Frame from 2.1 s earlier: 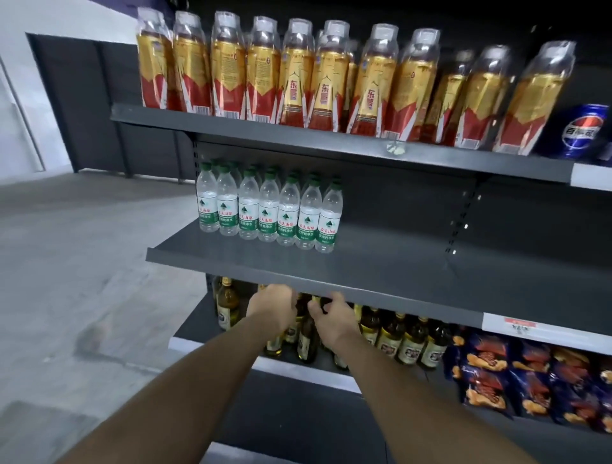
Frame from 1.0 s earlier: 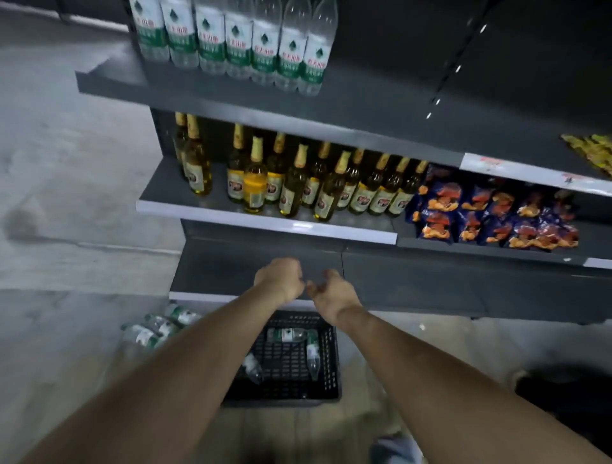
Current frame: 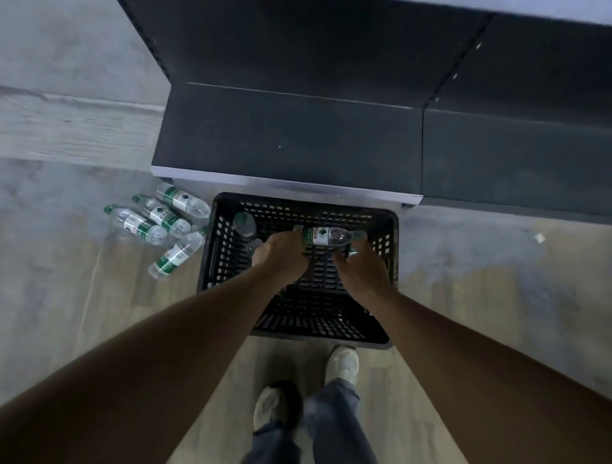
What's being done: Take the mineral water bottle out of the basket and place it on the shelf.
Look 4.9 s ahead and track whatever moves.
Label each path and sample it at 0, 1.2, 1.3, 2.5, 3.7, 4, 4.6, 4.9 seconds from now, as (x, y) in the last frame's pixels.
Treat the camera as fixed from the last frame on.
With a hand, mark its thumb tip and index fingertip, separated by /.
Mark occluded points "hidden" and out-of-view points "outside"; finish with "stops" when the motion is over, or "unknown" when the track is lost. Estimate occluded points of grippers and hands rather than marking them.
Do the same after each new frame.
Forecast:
clear water bottle with green cap: (254, 249) (265, 268) (265, 268) (289, 278) (280, 271) (282, 236) hidden hidden
clear water bottle with green cap: (358, 244) (353, 259) (353, 260) (318, 280) (307, 264) (327, 232) hidden hidden
left hand: (303, 252)/(304, 245) (266, 270)/(276, 255) (266, 272)/(275, 257) (299, 292)/(281, 283) (299, 284)/(276, 281) (313, 257)/(280, 252) unknown
right hand: (336, 249)/(347, 245) (344, 268)/(365, 268) (343, 269)/(363, 272) (309, 294)/(329, 288) (293, 283)/(311, 277) (304, 258)/(327, 249) unknown

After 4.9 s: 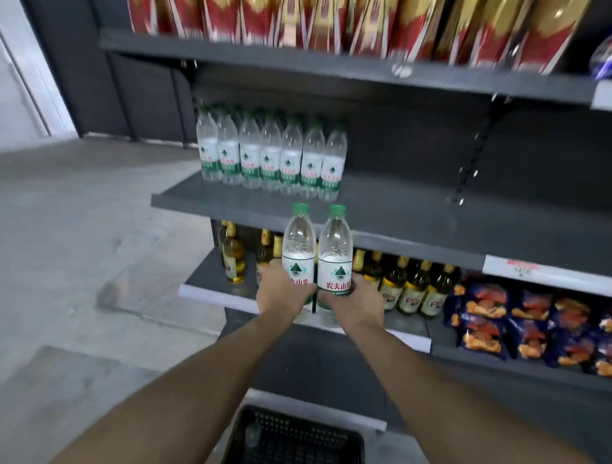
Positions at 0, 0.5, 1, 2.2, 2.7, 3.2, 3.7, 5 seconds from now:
clear water bottle with green cap: (299, 261) (305, 161) (321, 155) (368, 158) (366, 157) (366, 156) (367, 151) (367, 151)
clear water bottle with green cap: (335, 264) (368, 179) (356, 174) (393, 170) (385, 164) (387, 166) (367, 165) (353, 165)
left hand: (318, 288)/(294, 271) (323, 197)/(291, 174) (335, 190)/(316, 168) (370, 182)/(356, 171) (357, 172)/(354, 170) (356, 178)/(346, 170) (337, 203)/(336, 206) (305, 218)/(307, 219)
right hand: (318, 294)/(334, 283) (347, 211)/(367, 200) (339, 205)/(362, 194) (379, 193)/(394, 189) (374, 188)/(387, 181) (373, 189)/(388, 183) (355, 187)/(373, 183) (352, 200)/(362, 206)

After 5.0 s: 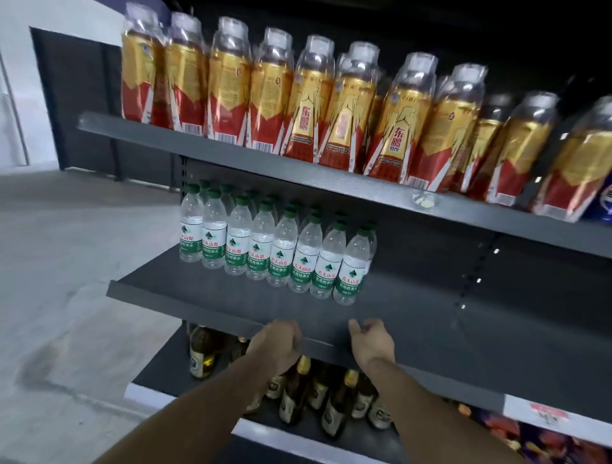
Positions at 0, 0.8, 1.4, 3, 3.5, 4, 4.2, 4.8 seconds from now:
left hand: (296, 340)/(298, 340) outside outside outside unknown
right hand: (354, 318)/(363, 324) outside outside outside outside outside outside outside

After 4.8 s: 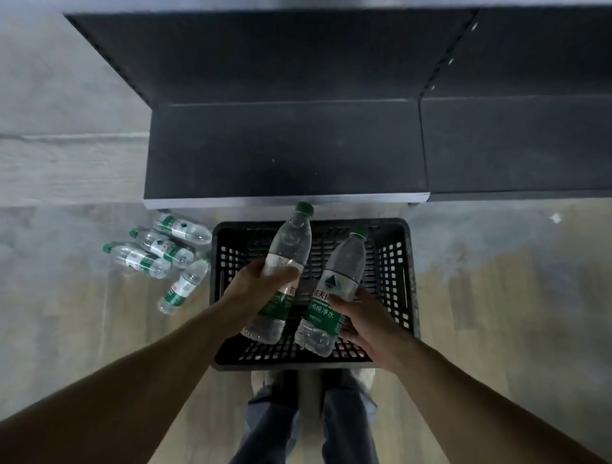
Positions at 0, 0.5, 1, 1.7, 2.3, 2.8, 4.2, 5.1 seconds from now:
clear water bottle with green cap: (281, 275) (231, 257) hidden hidden hidden hidden hidden hidden
clear water bottle with green cap: (334, 292) (325, 246) (381, 200) hidden hidden hidden hidden hidden
left hand: (298, 272)/(290, 271) (276, 235)/(279, 252) (280, 306)/(245, 238) unknown
right hand: (325, 298)/(329, 286) (303, 263)/(293, 255) (274, 334)/(352, 226) unknown

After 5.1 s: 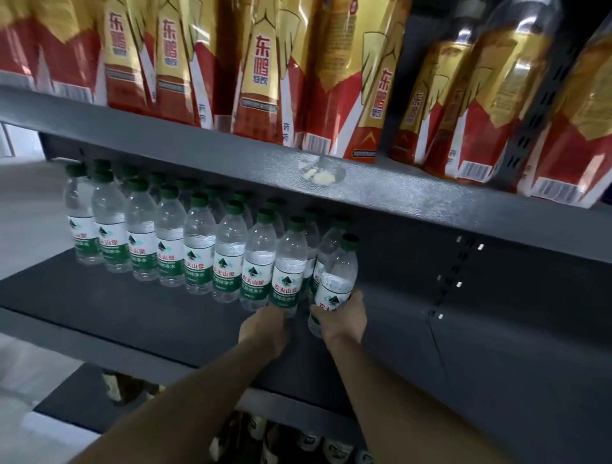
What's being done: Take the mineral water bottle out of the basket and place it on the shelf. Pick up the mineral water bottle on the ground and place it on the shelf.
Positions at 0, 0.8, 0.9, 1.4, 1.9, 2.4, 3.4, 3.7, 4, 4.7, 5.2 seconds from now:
clear water bottle with green cap: (335, 285) (322, 275) stops
left hand: (283, 322)/(278, 321) (272, 337)/(266, 332) (265, 338)/(259, 332) (186, 413)/(184, 406) outside outside outside outside outside outside outside
right hand: (313, 308)/(340, 295) (291, 308)/(332, 305) (290, 311)/(331, 311) (220, 402)/(268, 394) outside outside outside outside outside outside outside

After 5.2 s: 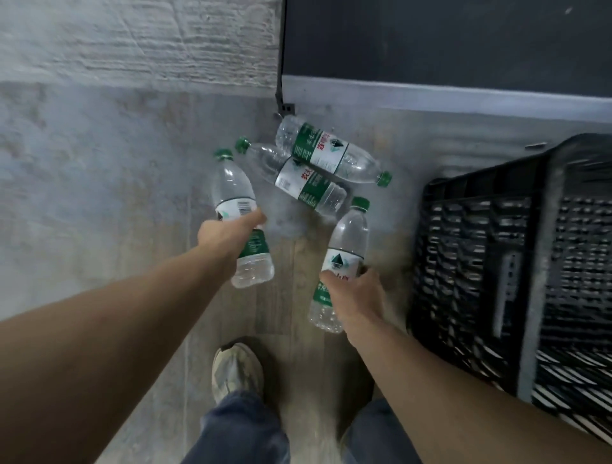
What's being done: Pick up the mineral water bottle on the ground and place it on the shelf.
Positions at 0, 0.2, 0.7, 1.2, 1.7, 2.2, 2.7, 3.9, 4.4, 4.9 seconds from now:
clear water bottle with green cap: (241, 220) (250, 241) (319, 267) hidden hidden hidden hidden hidden hidden hidden
clear water bottle with green cap: (340, 266) (347, 271) (490, 351) hidden hidden hidden hidden hidden hidden hidden
left hand: (266, 215)/(236, 225) (281, 234)/(248, 244) (388, 309)/(322, 280) unknown
right hand: (320, 271)/(347, 272) (331, 282)/(355, 273) (455, 395)/(470, 356) unknown

